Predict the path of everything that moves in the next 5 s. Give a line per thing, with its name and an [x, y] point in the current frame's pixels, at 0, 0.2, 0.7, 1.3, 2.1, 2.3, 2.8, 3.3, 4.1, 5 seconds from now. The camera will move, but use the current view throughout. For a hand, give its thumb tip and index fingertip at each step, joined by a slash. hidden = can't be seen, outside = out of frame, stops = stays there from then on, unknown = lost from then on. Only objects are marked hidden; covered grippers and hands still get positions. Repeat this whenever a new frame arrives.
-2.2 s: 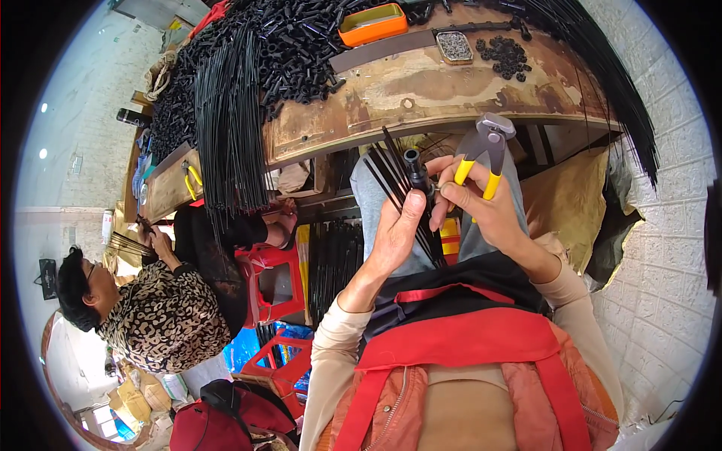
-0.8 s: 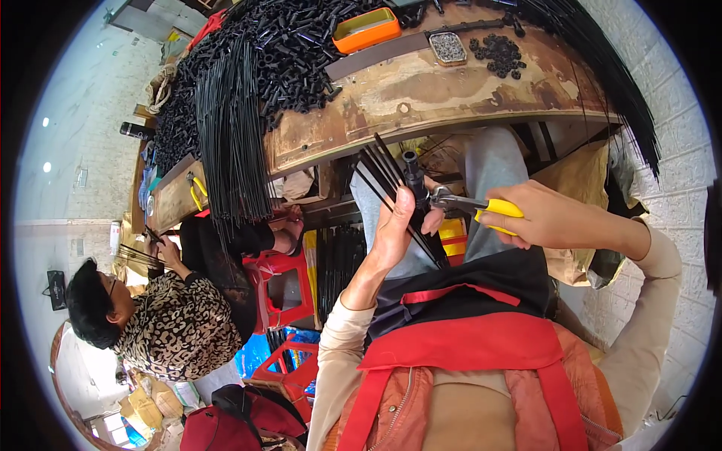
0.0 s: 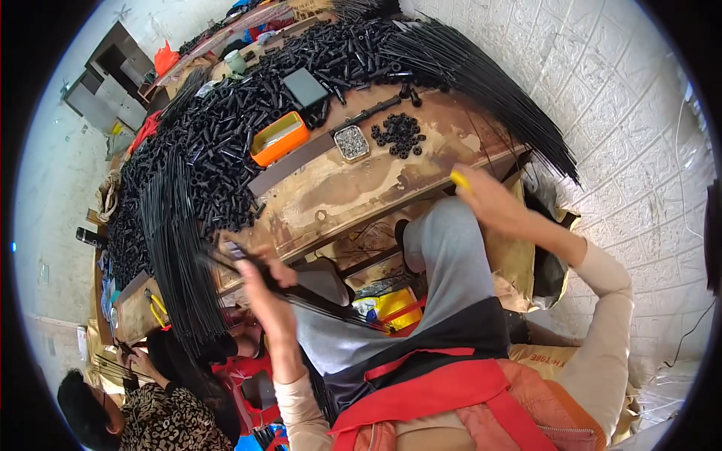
yellow-handled end-cutting pliers: [458, 178] [457, 139] stops
black umbrella rib assembly with runner: [296, 295] [258, 298] [437, 256] [386, 280] [376, 303] [378, 298] [389, 275] [394, 251] [412, 287] [402, 294]
small black notched plastic cap: hidden hidden hidden hidden hidden hidden hidden [419, 151] [421, 233] [410, 241]
left hand: [240, 263]/[271, 249] [174, 304]/[199, 268] [288, 290]/[313, 280] [379, 276]/[375, 254] [363, 289]/[363, 280] [358, 288]/[364, 279] [387, 270]/[387, 259] [400, 243]/[394, 234] [425, 271]/[424, 244] [418, 265]/[414, 252]
right hand: [454, 193]/[452, 179] [456, 167]/[459, 149] [525, 228]/[525, 211] [384, 278]/[389, 262] [379, 294]/[385, 274] [385, 291]/[386, 272] [396, 249]/[397, 235] [418, 157]/[424, 142] [433, 229]/[424, 225] [422, 241]/[417, 233]

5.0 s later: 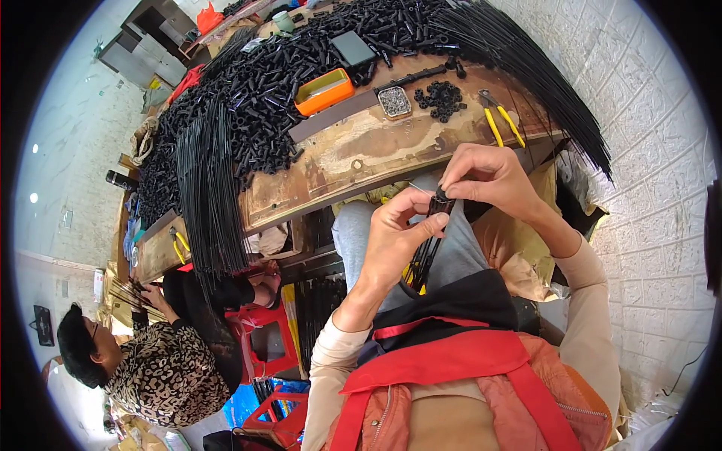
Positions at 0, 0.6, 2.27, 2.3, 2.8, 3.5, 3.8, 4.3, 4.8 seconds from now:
yellow-handled end-cutting pliers: [498, 117] [498, 117] [498, 117] [498, 117] [498, 117] [498, 117] [492, 114] [501, 183] [408, 213]
black umbrella rib assembly with runner: [426, 246] [427, 245] [382, 231] [382, 230] [377, 228] [382, 206] [391, 231] [386, 264] [379, 277]
small black notched plastic cap: [441, 194] [443, 195] [349, 167] [350, 167] [337, 170] [341, 168] [364, 184] [358, 227] [358, 242]
left hand: [446, 220]/[444, 207] [445, 220]/[443, 205] [362, 185]/[346, 159] [362, 184]/[347, 160] [349, 177]/[349, 160] [351, 169]/[348, 153] [376, 185]/[377, 169] [384, 230]/[377, 213] [385, 244]/[382, 208]
right hand: [453, 196]/[449, 187] [452, 210]/[450, 191] [378, 217]/[378, 214] [377, 216]/[377, 214] [370, 215]/[374, 215] [402, 201]/[403, 194] [486, 131]/[501, 121] [491, 171]/[474, 170] [426, 211]/[385, 190]

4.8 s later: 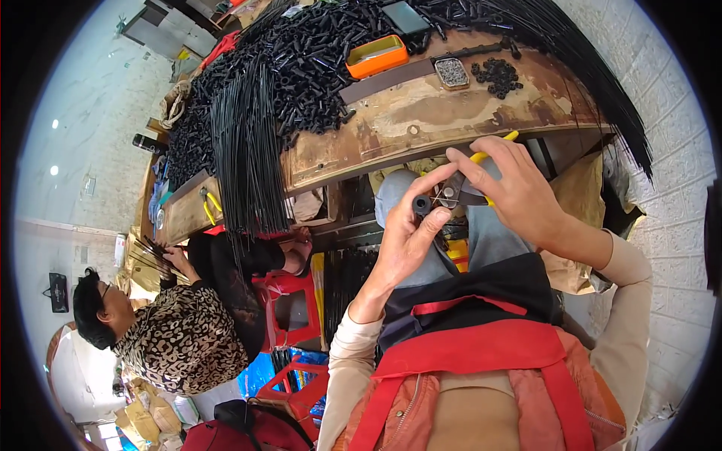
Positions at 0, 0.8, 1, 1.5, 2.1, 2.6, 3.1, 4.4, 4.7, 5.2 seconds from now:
yellow-handled end-cutting pliers: [476, 180] [500, 207] [524, 233] [533, 230] [515, 196] [501, 188] [499, 203] [459, 48] [470, 71] [497, 146]
black umbrella rib assembly with runner: [441, 245] [458, 253] [462, 249] [471, 247] [460, 231] [462, 226] [452, 236] [438, 197] [430, 224] [456, 233]
small black notched plastic cap: [422, 205] [443, 220] [457, 232] [460, 220] [443, 195] [442, 188] [432, 200] [434, 163] [412, 177] [436, 183]
left hand: [451, 210]/[448, 173] [475, 236]/[476, 192] [480, 254]/[488, 208] [485, 234]/[487, 200] [473, 209]/[476, 181] [472, 207]/[474, 179] [455, 211]/[449, 201] [442, 165]/[442, 135] [419, 183]/[430, 153] [432, 185]/[457, 153]
right hand: [491, 182]/[456, 154] [510, 213]/[498, 186] [531, 266]/[517, 232] [539, 271]/[523, 236] [528, 224]/[524, 186] [515, 223]/[507, 188] [500, 225]/[505, 225] [457, 64]/[461, 66] [455, 81]/[453, 84] [464, 178]/[459, 179]

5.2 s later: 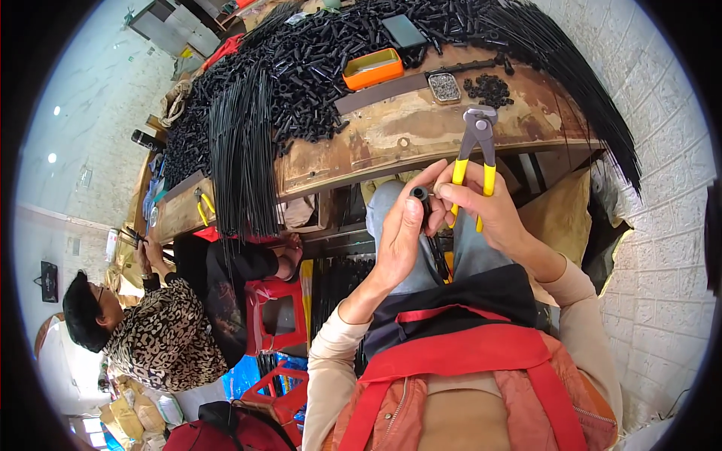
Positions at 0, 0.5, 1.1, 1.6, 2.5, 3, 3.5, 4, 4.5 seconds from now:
yellow-handled end-cutting pliers: [476, 161] [479, 163] [464, 176] [476, 210] [496, 217] [505, 210] [540, 136] [540, 115] [534, 118]
black umbrella rib assembly with runner: [435, 244] [439, 240] [429, 239] [429, 240] [434, 244] [438, 240] [241, 225] [340, 324] hidden
small black notched plastic cap: [419, 195] [424, 192] [416, 187] [417, 190] [433, 202] [442, 194] [84, 120] hidden hidden
left hand: [413, 197]/[440, 167] [420, 193]/[444, 165] [408, 187]/[436, 163] [407, 190]/[435, 199] [429, 203]/[447, 214] [439, 197]/[454, 211] [85, 120]/[112, 88] [338, 265]/[340, 263] [358, 235]/[364, 230]
right hand: [446, 191]/[441, 192] [447, 190]/[443, 191] [441, 184]/[438, 177] [480, 223]/[468, 209] [501, 233]/[503, 235] [509, 230]/[500, 218] [539, 145]/[541, 143] [542, 112]/[541, 99] [542, 117]/[541, 114]

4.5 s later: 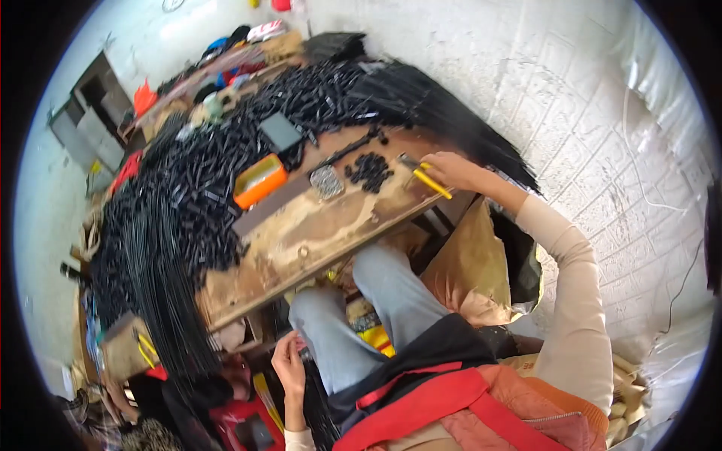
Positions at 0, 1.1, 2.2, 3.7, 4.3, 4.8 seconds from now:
bunch of loose black umbrella ribs: hidden [446, 109] [447, 66] [266, 239] [250, 274] [281, 251]
left hand: [293, 340]/[297, 333] [347, 321]/[353, 314] [346, 321]/[352, 314] [282, 289]/[311, 270] [245, 267]/[279, 259] [282, 252]/[308, 236]
right hand: [432, 169]/[431, 165] [437, 120]/[440, 113] [411, 64]/[424, 69] [205, 46]/[191, 90] [300, 257]/[289, 251] [228, 208]/[255, 204]

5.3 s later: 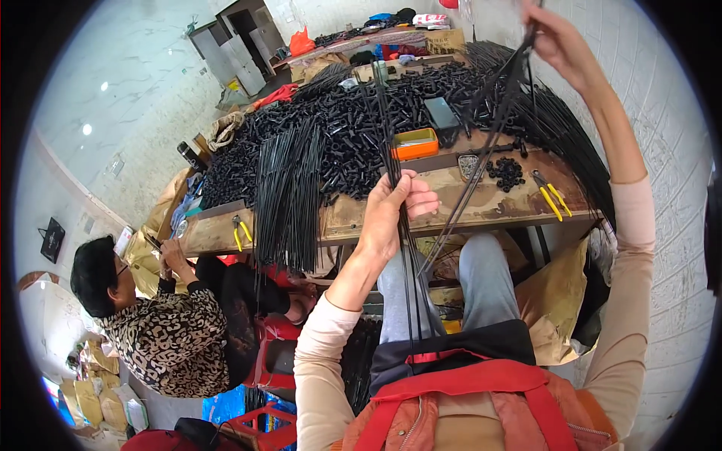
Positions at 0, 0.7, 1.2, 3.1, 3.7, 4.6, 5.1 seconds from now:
bunch of loose black umbrella ribs: [398, 203] [427, 198] [434, 190] [410, 206] [423, 197] [423, 202] [419, 183]
single black umbrella rib: [487, 141] [526, 126] [545, 119] hidden hidden hidden hidden
left hand: [407, 177]/[415, 174] [434, 193]/[445, 188] [435, 205]/[452, 199] [405, 216]/[408, 204] [421, 203]/[422, 187] [424, 205]/[425, 189] [430, 206]/[429, 187]
right hand: [525, 17]/[521, 32] [429, 159]/[424, 179] [541, 104]/[533, 118] [416, 228]/[408, 224] [431, 176]/[429, 177] [416, 171]/[422, 172] [416, 143]/[418, 144]

